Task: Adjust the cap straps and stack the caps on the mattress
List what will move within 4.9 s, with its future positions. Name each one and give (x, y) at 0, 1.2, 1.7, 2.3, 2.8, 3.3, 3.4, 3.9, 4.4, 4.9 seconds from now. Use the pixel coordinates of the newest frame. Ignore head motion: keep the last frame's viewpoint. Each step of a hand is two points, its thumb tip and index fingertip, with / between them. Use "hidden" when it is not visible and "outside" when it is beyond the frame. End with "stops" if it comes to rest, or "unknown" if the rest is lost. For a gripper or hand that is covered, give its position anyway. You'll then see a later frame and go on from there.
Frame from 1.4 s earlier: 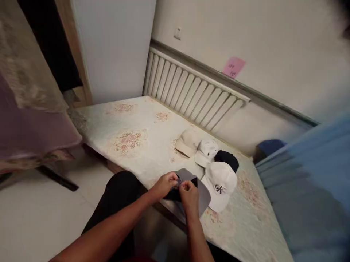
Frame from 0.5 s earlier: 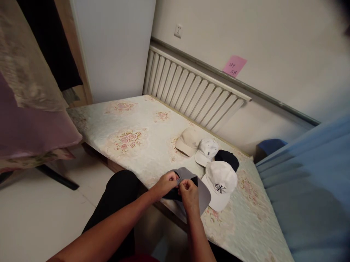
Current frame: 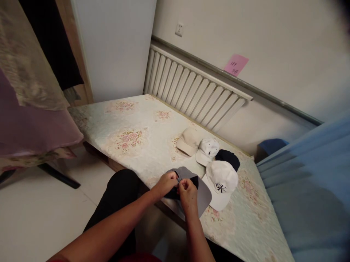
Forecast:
left hand: (176, 183)/(174, 182) (176, 185)/(174, 184) (175, 185)/(173, 183) (176, 183)/(174, 182) (176, 183)/(174, 182) (177, 187)/(177, 184) (177, 188)/(177, 185) (177, 189)/(177, 186) (177, 192)/(177, 188) (178, 190)/(177, 186)

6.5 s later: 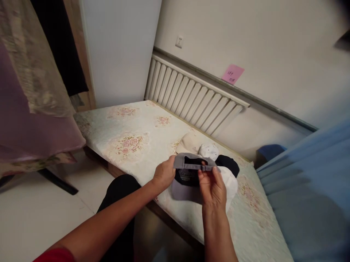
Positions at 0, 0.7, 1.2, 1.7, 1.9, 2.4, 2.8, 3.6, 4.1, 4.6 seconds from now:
left hand: (174, 168)/(178, 159) (180, 185)/(180, 184) (180, 165)/(189, 164) (180, 165)/(189, 167) (196, 186)/(197, 177) (197, 185)/(195, 184) (196, 184)/(192, 182) (175, 161)/(183, 159) (176, 163)/(183, 159) (173, 164)/(181, 159)
right hand: (213, 166)/(213, 164) (204, 176)/(205, 177) (207, 183)/(206, 178) (207, 182)/(208, 180) (206, 181)/(205, 178) (201, 184)/(202, 180) (198, 185)/(199, 182) (204, 184)/(203, 177) (214, 184)/(214, 177) (220, 186)/(218, 180)

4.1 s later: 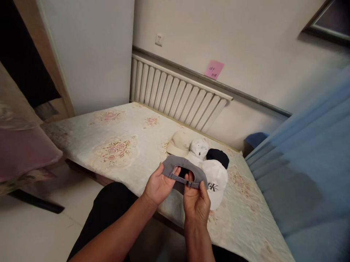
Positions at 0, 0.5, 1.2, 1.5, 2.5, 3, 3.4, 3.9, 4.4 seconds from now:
gray baseball cap: (184, 172) (184, 177) (182, 179) (182, 179) (185, 179) (184, 180) (179, 180) (175, 183) (175, 180)
left hand: (163, 163)/(170, 159) (160, 165)/(168, 159) (160, 166)/(168, 161) (161, 167)/(169, 161) (168, 171)/(174, 163) (171, 172)/(177, 165) (168, 171)/(174, 165) (172, 174)/(179, 170) (164, 170)/(170, 165)
right hand: (202, 179)/(202, 172) (207, 180)/(205, 174) (209, 183)/(207, 176) (208, 181)/(205, 176) (200, 181)/(196, 173) (194, 181)/(192, 173) (196, 181)/(195, 174) (190, 184)/(195, 176) (196, 183)/(200, 175)

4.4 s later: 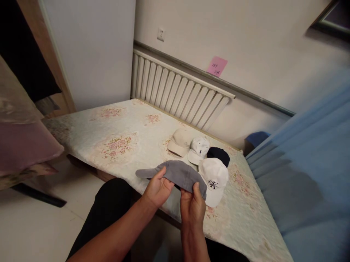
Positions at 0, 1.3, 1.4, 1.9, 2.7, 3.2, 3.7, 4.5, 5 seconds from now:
left hand: (166, 166)/(171, 162) (168, 170)/(172, 164) (168, 170)/(172, 165) (168, 170)/(172, 165) (175, 173)/(180, 167) (179, 175)/(184, 170) (180, 175)/(184, 170) (175, 170)/(179, 164) (178, 172)/(183, 169)
right hand: (198, 181)/(202, 173) (202, 180)/(202, 173) (202, 181)/(202, 173) (198, 181)/(201, 172) (192, 181)/(184, 181) (192, 181)/(185, 179) (195, 181)/(188, 175) (198, 176)/(192, 170) (193, 178)/(185, 174)

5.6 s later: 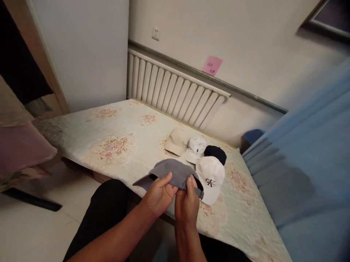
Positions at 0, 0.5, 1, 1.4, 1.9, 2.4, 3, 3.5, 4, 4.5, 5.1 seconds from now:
left hand: (173, 172)/(177, 165) (170, 170)/(171, 160) (164, 168)/(165, 158) (164, 165)/(167, 159) (170, 171)/(174, 165) (171, 167)/(175, 161) (167, 161)/(170, 157) (174, 167)/(173, 169) (171, 170)/(169, 171) (168, 167)/(169, 165) (169, 170)/(169, 165)
right hand: (191, 177)/(189, 169) (194, 177)/(189, 171) (198, 178)/(192, 173) (196, 173)/(189, 166) (191, 177)/(185, 170) (197, 172)/(192, 166) (184, 159)/(174, 161) (181, 165)/(173, 163) (189, 169)/(188, 167) (185, 172)/(185, 170) (189, 174)/(188, 171)

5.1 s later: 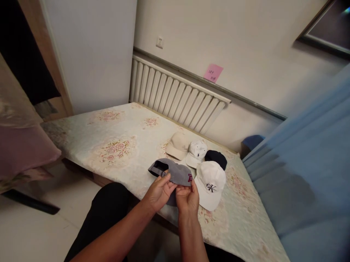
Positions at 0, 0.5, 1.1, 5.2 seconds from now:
gray baseball cap: (172, 175) (169, 173) (166, 177) (181, 165)
left hand: (171, 174)/(172, 169) (172, 172)/(178, 173) (165, 170)/(168, 167) (169, 170)/(168, 172)
right hand: (191, 179)/(190, 176) (184, 186)/(178, 185) (183, 197)/(182, 199) unknown

